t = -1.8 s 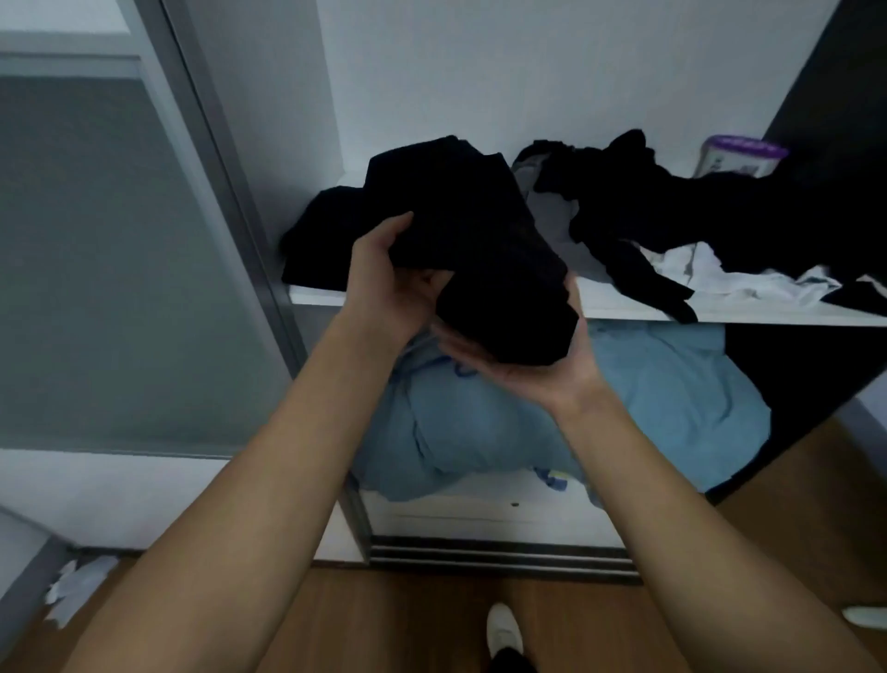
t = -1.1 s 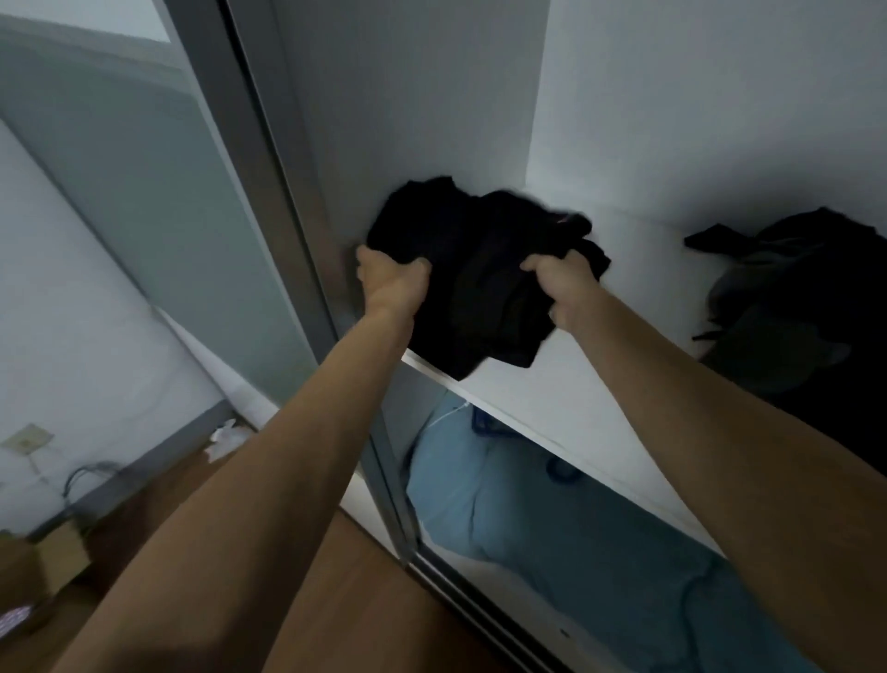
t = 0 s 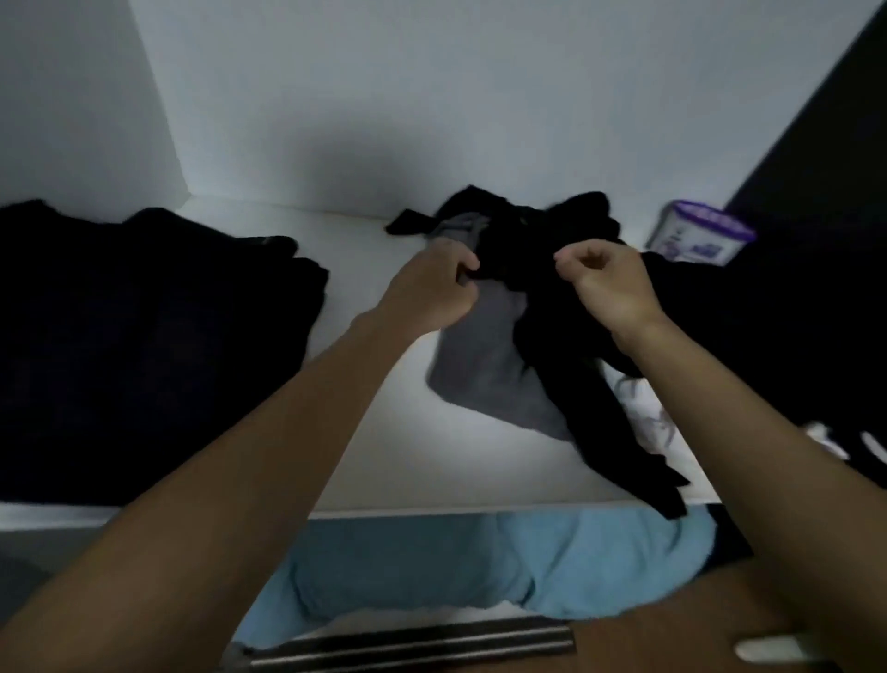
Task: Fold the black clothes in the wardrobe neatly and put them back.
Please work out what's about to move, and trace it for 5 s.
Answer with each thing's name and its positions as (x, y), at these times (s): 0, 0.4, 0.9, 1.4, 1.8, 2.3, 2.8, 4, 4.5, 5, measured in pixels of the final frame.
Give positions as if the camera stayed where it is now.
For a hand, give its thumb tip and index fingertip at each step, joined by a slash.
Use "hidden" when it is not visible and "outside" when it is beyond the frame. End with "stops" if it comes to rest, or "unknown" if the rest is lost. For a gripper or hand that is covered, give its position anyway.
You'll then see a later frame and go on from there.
black leggings: (568, 312) (568, 312) (732, 376) (864, 444) outside (846, 458) (599, 564) outside outside outside
left hand: (467, 284)/(474, 267) (536, 306)/(532, 328) (586, 305)/(599, 294) (606, 414)/(664, 417) (663, 349)/(657, 356) (558, 343)/(525, 354) (248, 490)/(256, 521) (527, 540)/(553, 526) (613, 655)/(645, 645) outside
right hand: (558, 264)/(551, 265) (551, 342)/(564, 350) (597, 422)/(625, 430) (696, 298)/(681, 282) (678, 443)/(656, 431) (735, 327)/(696, 339) (610, 381)/(630, 342) (687, 559)/(721, 614) outside outside/(651, 660)

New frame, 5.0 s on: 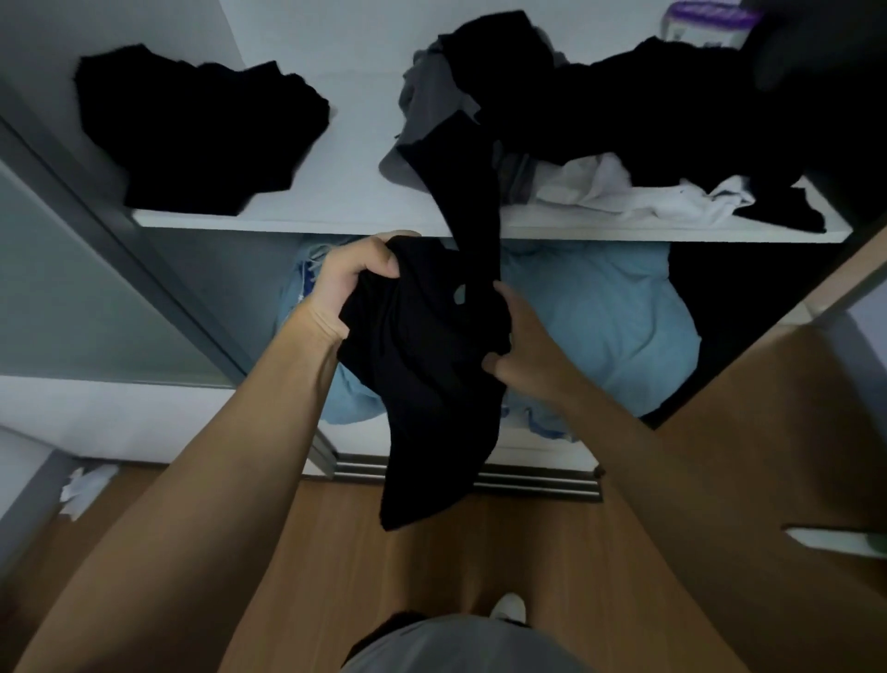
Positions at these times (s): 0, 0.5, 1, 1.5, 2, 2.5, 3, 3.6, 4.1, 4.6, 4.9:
black leggings: (430, 361) (254, 445) (317, 438) (395, 471) (428, 458) (411, 457) (415, 486) (456, 501) (438, 509) (444, 503) (455, 503)
left hand: (409, 273)/(406, 270) (169, 371)/(184, 354) (241, 438)/(261, 413) (345, 450)/(361, 467) (380, 398)/(345, 411) (365, 371)/(331, 384) (366, 406)/(369, 405) (409, 466)/(393, 476) (382, 423)/(355, 430) (382, 429)/(360, 448) (434, 437)/(430, 467)
right hand: (479, 353)/(479, 282) (331, 452)/(352, 454) (362, 384)/(342, 373) (411, 390)/(402, 398) (471, 393)/(465, 397) (471, 426)/(468, 433) (493, 433)/(491, 440) (534, 431)/(524, 428) (516, 512)/(536, 517) (573, 449)/(575, 473) (522, 446)/(517, 454)

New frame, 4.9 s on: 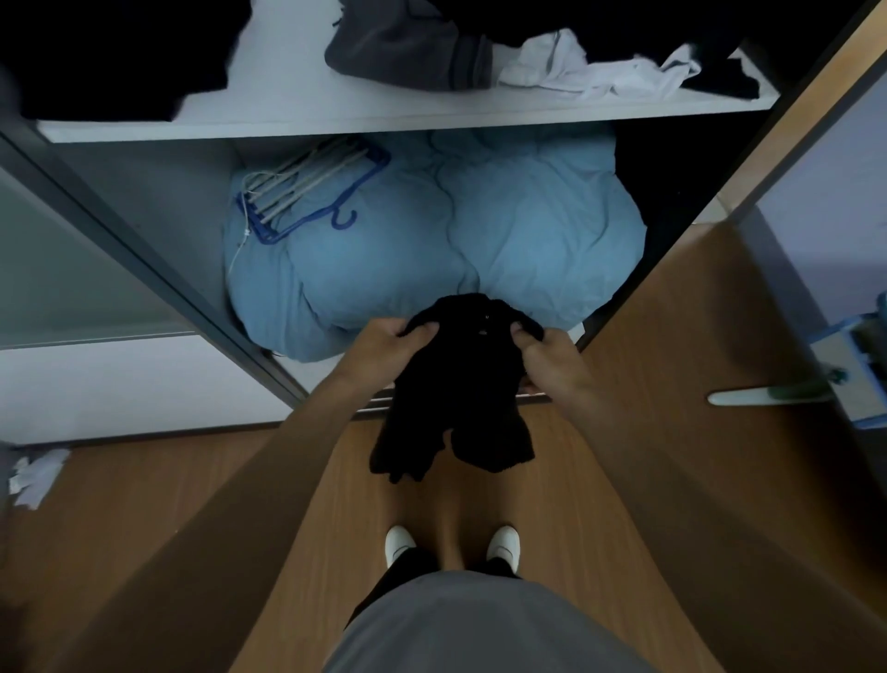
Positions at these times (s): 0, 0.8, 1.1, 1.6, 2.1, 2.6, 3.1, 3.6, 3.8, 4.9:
black leggings: (460, 382) (456, 406) (456, 392) (438, 409) (444, 408) (464, 381) (449, 379) (426, 379) (416, 385) (417, 398)
left hand: (434, 326)/(436, 350) (478, 360)/(464, 362) (450, 349)/(439, 366) (440, 343)/(433, 358) (427, 349)/(430, 355) (421, 341)/(420, 345) (383, 376)/(388, 375) (333, 384)/(339, 395) (304, 381)/(313, 384) (306, 347)/(333, 338)
right hand: (514, 324)/(508, 335) (471, 311)/(460, 318) (469, 324)/(460, 319) (467, 339)/(461, 319) (444, 356)/(451, 351) (438, 310)/(444, 320) (449, 294)/(468, 306) (444, 296)/(450, 311) (428, 317)/(425, 323) (435, 409)/(442, 370)

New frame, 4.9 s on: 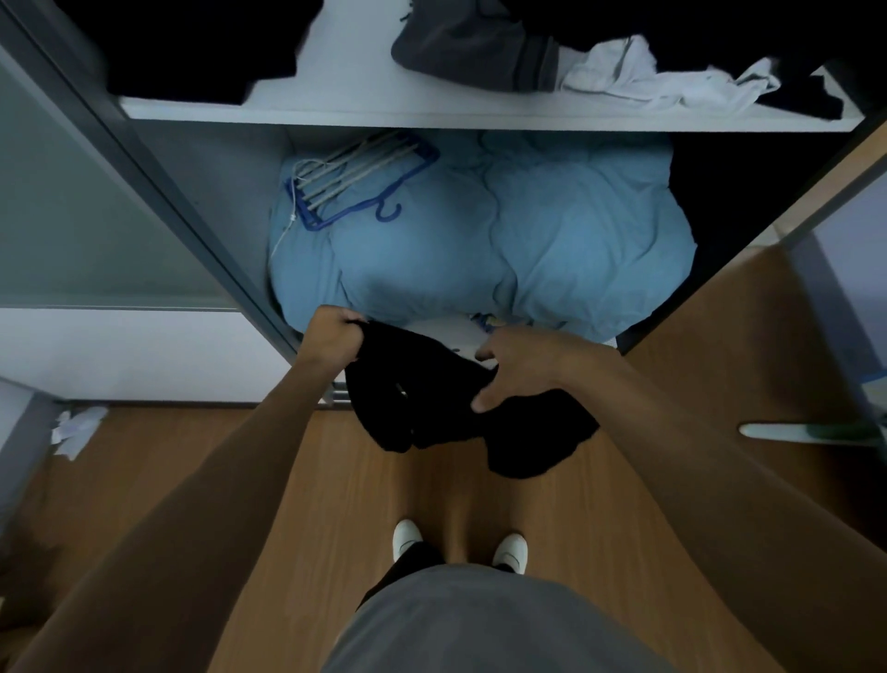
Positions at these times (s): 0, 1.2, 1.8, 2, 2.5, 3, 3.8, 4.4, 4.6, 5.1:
black leggings: (450, 395) (487, 397) (477, 357) (457, 374) (467, 359) (491, 373) (476, 350) (455, 369) (449, 376) (486, 380)
left hand: (346, 334)/(372, 328) (452, 357)/(466, 353) (469, 313)/(473, 324) (460, 299)/(465, 309) (468, 276)/(476, 288) (469, 309)/(490, 316) (422, 252)/(430, 272) (417, 283)/(436, 315) (422, 281)/(438, 310) (453, 313)/(464, 299)
right hand: (470, 409)/(478, 371) (500, 353)/(451, 341) (535, 285)/(509, 314) (492, 353)/(494, 346) (532, 317)/(516, 324) (513, 291)/(510, 284) (537, 335)/(536, 282) (500, 357)/(503, 300) (489, 354)/(501, 366) (517, 322)/(520, 338)

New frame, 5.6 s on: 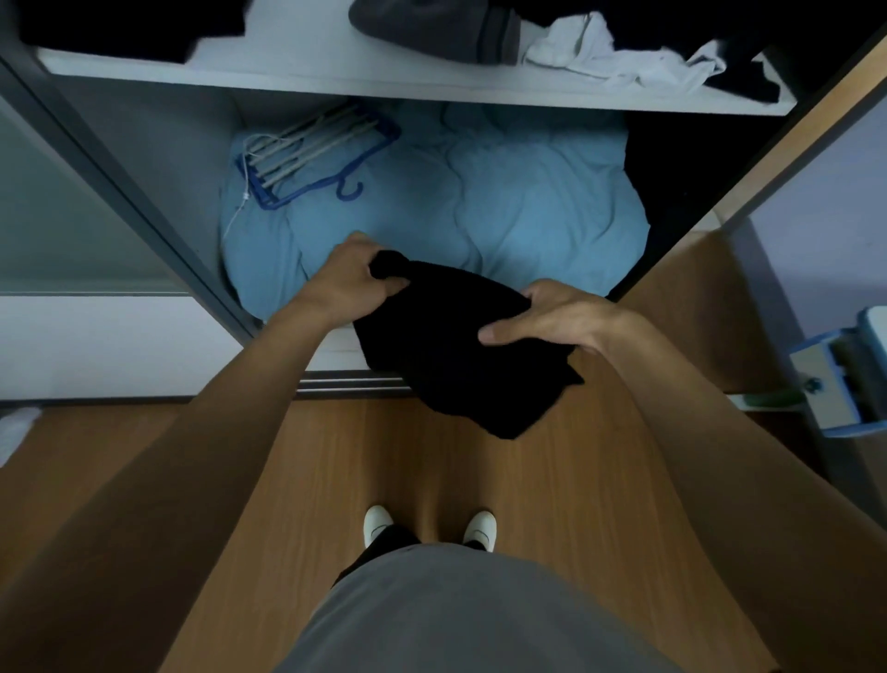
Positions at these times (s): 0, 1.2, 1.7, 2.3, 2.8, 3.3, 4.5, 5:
black leggings: (464, 340) (388, 310) (325, 333) (219, 221) outside outside outside outside
left hand: (405, 279)/(404, 270) (327, 252)/(345, 260) (276, 352)/(275, 270) (160, 235)/(162, 193) outside outside outside (460, 5)/outside
right hand: (477, 341)/(486, 331) (450, 258)/(436, 260) (388, 276)/(384, 263) (340, 175)/(319, 163) outside outside outside outside

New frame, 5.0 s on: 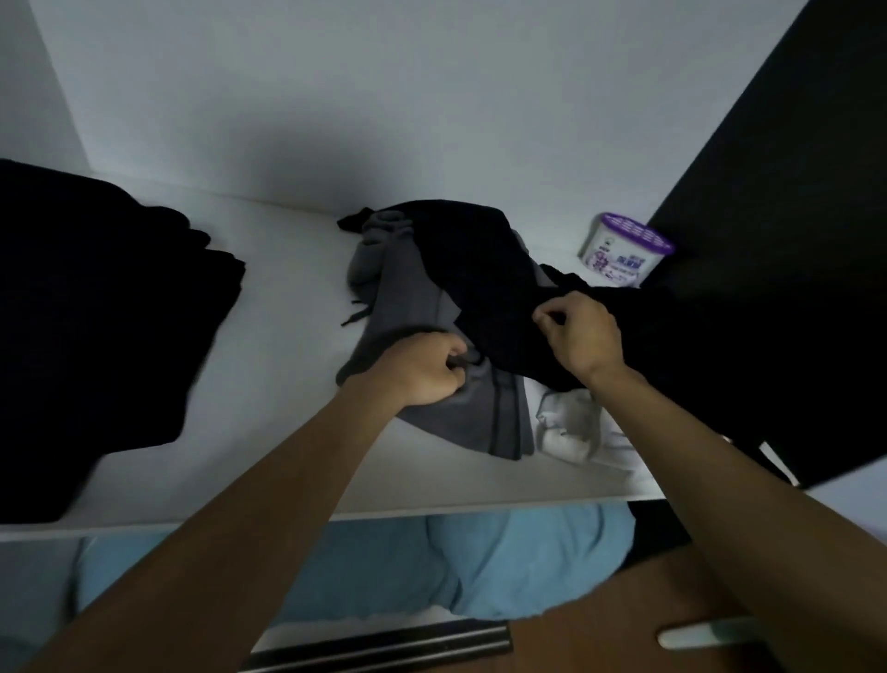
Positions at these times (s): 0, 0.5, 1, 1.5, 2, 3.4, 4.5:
black trousers: (541, 319) (708, 397) outside outside hidden outside outside
left hand: (462, 369)/(464, 348) (594, 315)/(618, 376) (707, 544)/(731, 557) (606, 670)/(600, 634) unknown
right hand: (538, 320)/(532, 320) (683, 323)/(676, 307) (783, 452)/(691, 458) outside outside/(538, 644) outside outside

